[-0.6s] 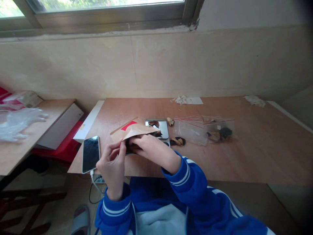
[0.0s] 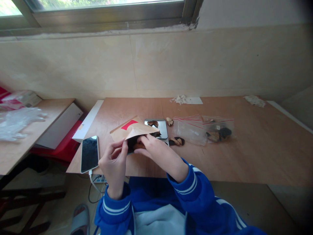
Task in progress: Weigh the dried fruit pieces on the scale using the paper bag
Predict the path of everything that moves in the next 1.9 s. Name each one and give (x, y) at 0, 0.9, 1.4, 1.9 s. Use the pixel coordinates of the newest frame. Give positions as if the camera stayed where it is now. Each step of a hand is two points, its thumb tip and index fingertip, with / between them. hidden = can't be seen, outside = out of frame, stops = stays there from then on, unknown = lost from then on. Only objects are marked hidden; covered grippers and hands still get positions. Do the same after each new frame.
brown paper bag: (131, 133) (133, 130) (132, 126) (121, 117)
left hand: (127, 142)/(125, 143) (129, 138)/(126, 139) (121, 132)/(120, 130) (97, 116)/(101, 114)
right hand: (135, 151)/(138, 143) (136, 146)/(137, 144) (153, 132)/(153, 128) (162, 122)/(166, 124)

